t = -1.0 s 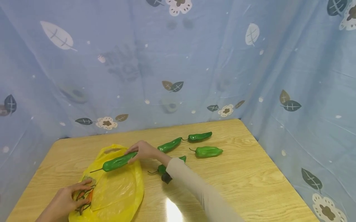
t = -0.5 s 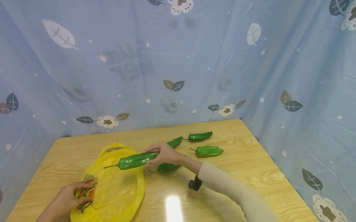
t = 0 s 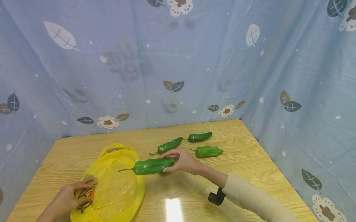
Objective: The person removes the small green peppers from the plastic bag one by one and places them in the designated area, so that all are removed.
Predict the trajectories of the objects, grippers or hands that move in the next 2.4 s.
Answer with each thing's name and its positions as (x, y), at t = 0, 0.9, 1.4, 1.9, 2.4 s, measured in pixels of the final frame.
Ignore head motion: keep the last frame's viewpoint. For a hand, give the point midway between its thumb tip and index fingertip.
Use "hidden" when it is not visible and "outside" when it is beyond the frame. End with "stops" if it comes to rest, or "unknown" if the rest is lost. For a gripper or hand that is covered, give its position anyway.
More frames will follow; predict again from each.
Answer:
large green pepper: (154, 166) (174, 199) (180, 212) (181, 206) (180, 194)
right hand: (162, 166) (185, 197) (190, 210) (190, 205) (189, 194)

